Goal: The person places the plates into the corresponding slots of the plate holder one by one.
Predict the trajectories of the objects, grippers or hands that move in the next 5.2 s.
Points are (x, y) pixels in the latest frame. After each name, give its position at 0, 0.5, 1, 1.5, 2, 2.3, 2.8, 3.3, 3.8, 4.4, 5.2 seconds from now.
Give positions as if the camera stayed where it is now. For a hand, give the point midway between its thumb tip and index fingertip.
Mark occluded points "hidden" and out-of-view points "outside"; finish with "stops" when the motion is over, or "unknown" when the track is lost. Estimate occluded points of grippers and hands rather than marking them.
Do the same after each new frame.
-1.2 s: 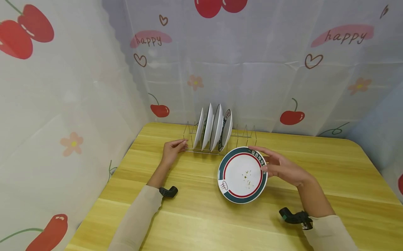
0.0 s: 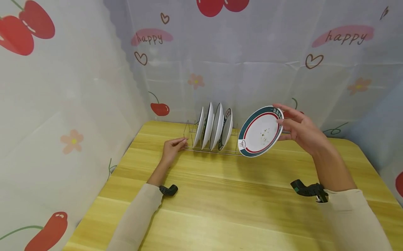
white plate with teal rim and red ring: (261, 131) (248, 122) (239, 123) (235, 129) (235, 130) (235, 129) (235, 129) (239, 129) (245, 128) (246, 128) (247, 125)
wire plate rack with plates: (219, 139) (219, 139) (219, 139) (219, 139) (219, 139) (219, 139) (219, 139) (221, 140) (227, 142) (226, 144) (228, 145)
left hand: (188, 139) (188, 139) (188, 139) (188, 139) (188, 139) (188, 139) (187, 139) (191, 144) (199, 157) (188, 140) (197, 150)
right hand: (277, 113) (258, 103) (244, 105) (240, 114) (240, 115) (244, 116) (258, 134) (257, 136) (261, 131) (262, 130) (256, 133)

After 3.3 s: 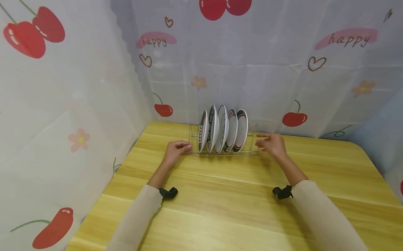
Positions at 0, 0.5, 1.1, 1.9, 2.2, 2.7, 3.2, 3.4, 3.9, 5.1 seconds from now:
white plate with teal rim and red ring: (241, 130) (247, 129) (248, 129) (249, 127) (247, 124) (245, 121) (245, 121) (245, 120) (244, 120) (241, 119)
wire plate rack with plates: (224, 141) (229, 143) (228, 145) (230, 146) (232, 148) (233, 149) (233, 149) (233, 149) (233, 150) (236, 151)
left hand: (193, 145) (201, 157) (190, 141) (199, 150) (204, 158) (206, 160) (200, 127) (205, 127) (209, 130) (211, 136)
right hand: (259, 138) (263, 133) (264, 131) (258, 134) (260, 131) (268, 128) (271, 135) (265, 135) (261, 136) (268, 135)

